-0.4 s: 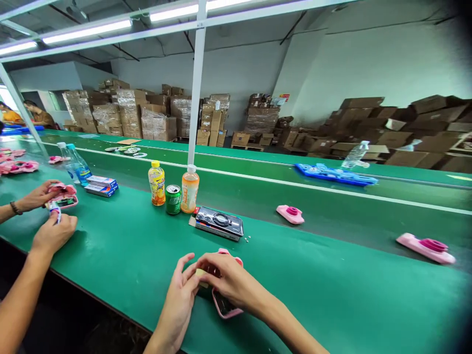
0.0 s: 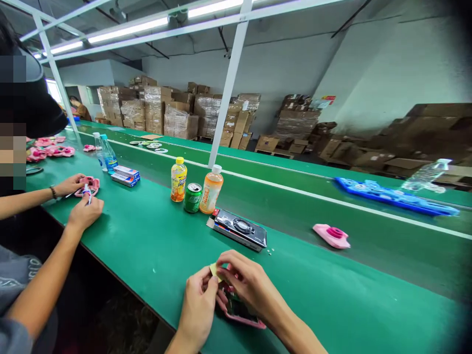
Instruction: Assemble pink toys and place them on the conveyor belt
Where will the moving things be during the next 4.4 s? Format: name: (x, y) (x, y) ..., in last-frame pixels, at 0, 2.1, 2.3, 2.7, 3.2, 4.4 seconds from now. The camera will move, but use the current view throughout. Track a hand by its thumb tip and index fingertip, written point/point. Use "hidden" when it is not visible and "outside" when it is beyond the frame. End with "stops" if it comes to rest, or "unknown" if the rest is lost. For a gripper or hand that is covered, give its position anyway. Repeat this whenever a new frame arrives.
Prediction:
pink toy camera: (240, 307) (239, 287) (239, 285) (239, 290) (244, 294) (247, 298)
small silver battery: (215, 270) (244, 302) (242, 305) (241, 301) (248, 305) (253, 311)
left hand: (223, 267)/(228, 278) (241, 312)/(249, 305) (239, 310)/(244, 307) (236, 305)/(240, 285) (231, 301)/(237, 293) (242, 322)/(244, 300)
right hand: (221, 265)/(217, 268) outside (251, 321)/(235, 305) (249, 303)/(234, 305) (259, 314)/(241, 308) (263, 331)/(244, 311)

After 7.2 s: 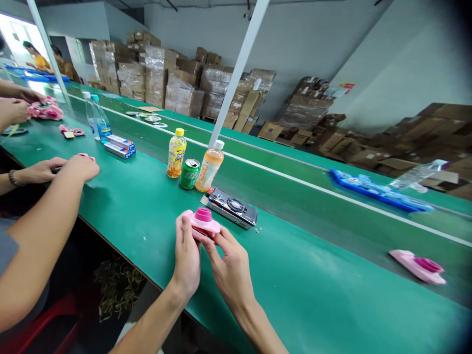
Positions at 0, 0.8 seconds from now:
pink toy camera: (202, 224) (211, 232)
left hand: (183, 213)/(193, 210) (204, 222)/(199, 212)
right hand: (204, 232)/(195, 225) (235, 248)/(229, 234)

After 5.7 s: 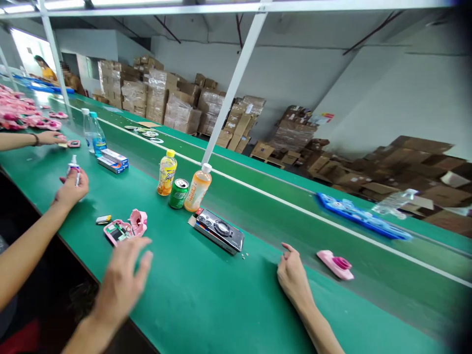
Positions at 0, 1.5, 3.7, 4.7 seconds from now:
pink toy camera: (126, 229) (126, 229) (200, 327) (204, 328)
small silver battery: (103, 219) (183, 294) (193, 333) (191, 352)
left hand: (123, 228)/(121, 221) (186, 297)/(186, 278) (194, 338)/(205, 334) (190, 319)/(194, 323)
right hand: (280, 252)/(276, 246) (189, 318)/(182, 311) unknown

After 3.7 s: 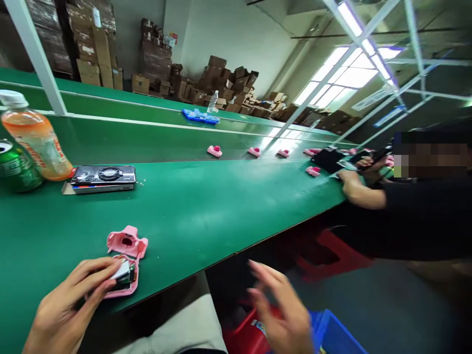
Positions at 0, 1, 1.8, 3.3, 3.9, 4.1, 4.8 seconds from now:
pink toy camera: (124, 262) (121, 257) (121, 258) (70, 240) (70, 236) (82, 231) (92, 229)
small silver battery: (121, 270) (126, 281) (122, 278) hidden hidden hidden hidden
left hand: (107, 281)/(117, 267) (101, 272)/(108, 269) (106, 294)/(114, 272) (26, 244)/(65, 217) (39, 241)/(61, 221) (51, 235)/(71, 224) (69, 229)/(82, 214)
right hand: (255, 295)/(251, 272) (127, 282)/(119, 281) (129, 286)/(116, 281) (66, 237)/(105, 232) (82, 246)/(77, 239) (96, 234)/(86, 236) (119, 222)/(117, 212)

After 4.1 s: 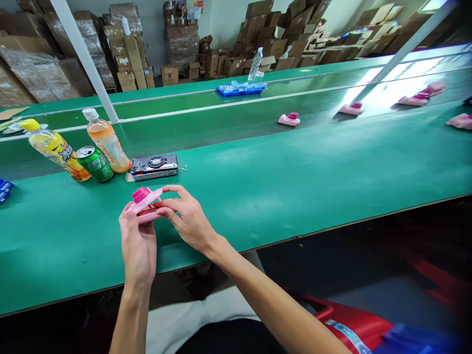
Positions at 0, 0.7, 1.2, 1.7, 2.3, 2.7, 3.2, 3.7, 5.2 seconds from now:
pink toy camera: (146, 206) (153, 203) (178, 192) (212, 131) (231, 135) stops
left hand: (128, 207)/(138, 201) (138, 203)/(144, 194) (161, 221)/(155, 203) (195, 236)/(193, 219) (188, 169)/(195, 170) (196, 184)/(199, 175) (196, 185)/(199, 178) (196, 186)/(198, 177) (66, 237)/(61, 240)
right hand: (156, 208)/(149, 210) (171, 198)/(168, 191) (184, 196)/(188, 187) (214, 127)/(220, 124) (198, 174)/(199, 177) (193, 172)/(194, 176) (190, 171)/(193, 178) (193, 169)/(195, 177) (184, 190)/(183, 185)

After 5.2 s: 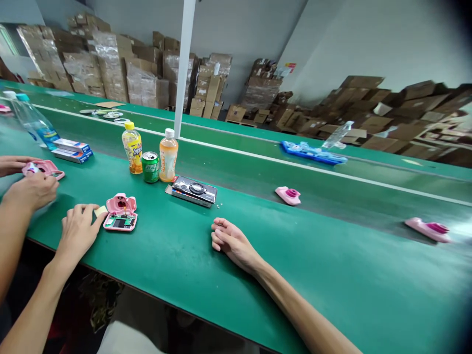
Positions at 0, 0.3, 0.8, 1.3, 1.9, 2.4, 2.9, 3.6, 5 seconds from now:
pink toy camera: (120, 213) (129, 214) (167, 241) (162, 255) (164, 237) (163, 245) (165, 243) (168, 241) (169, 241)
small silver battery: (101, 211) (106, 206) (148, 224) (147, 237) (145, 234) (155, 238) (159, 243) (166, 249) (169, 251)
yellow adhesive backing paper: (101, 210) (106, 205) (148, 224) (147, 237) (143, 244) hidden hidden hidden hidden
left hand: (106, 211)/(100, 209) (109, 202)/(107, 199) (151, 217)/(156, 219) (147, 231)/(154, 231) (146, 229)/(156, 223) (153, 242)/(152, 232) unknown
right hand: (214, 229)/(214, 222) (213, 229)/(214, 224) (202, 236)/(200, 240) (152, 230)/(149, 233) (146, 246)/(146, 249) outside (221, 325)/(216, 301) (168, 254)/(163, 249) (178, 259)/(175, 256)

